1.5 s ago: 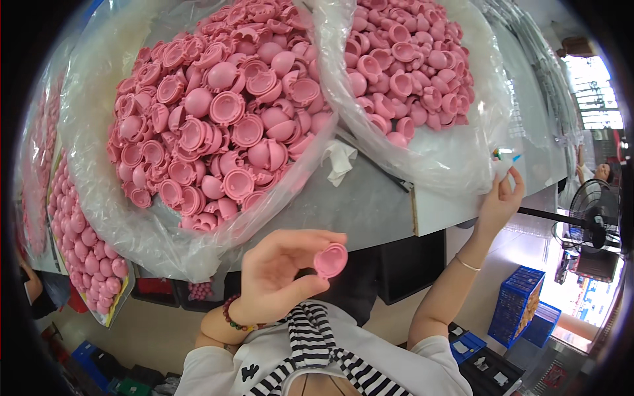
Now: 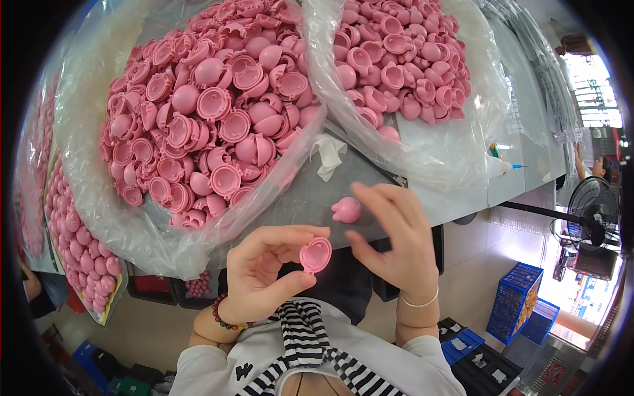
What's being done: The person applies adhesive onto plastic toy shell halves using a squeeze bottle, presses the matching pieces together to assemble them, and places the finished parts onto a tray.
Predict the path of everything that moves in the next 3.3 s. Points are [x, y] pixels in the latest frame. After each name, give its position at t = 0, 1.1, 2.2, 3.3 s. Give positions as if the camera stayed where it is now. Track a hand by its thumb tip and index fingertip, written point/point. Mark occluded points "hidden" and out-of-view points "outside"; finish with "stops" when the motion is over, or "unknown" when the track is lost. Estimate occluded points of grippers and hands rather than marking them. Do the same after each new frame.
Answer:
pink plastic shell half with open rim: [316, 255] [338, 268] [271, 285] [58, 233]
pink domed plastic shell half: [346, 210] [339, 260] [274, 290] [59, 231]
left hand: [313, 281]/[308, 237] [342, 288]/[341, 242] [275, 326]/[276, 264] [58, 233]/[46, 217]
right hand: [365, 223]/[364, 196] [340, 273]/[351, 261] outside [482, 377]/outside

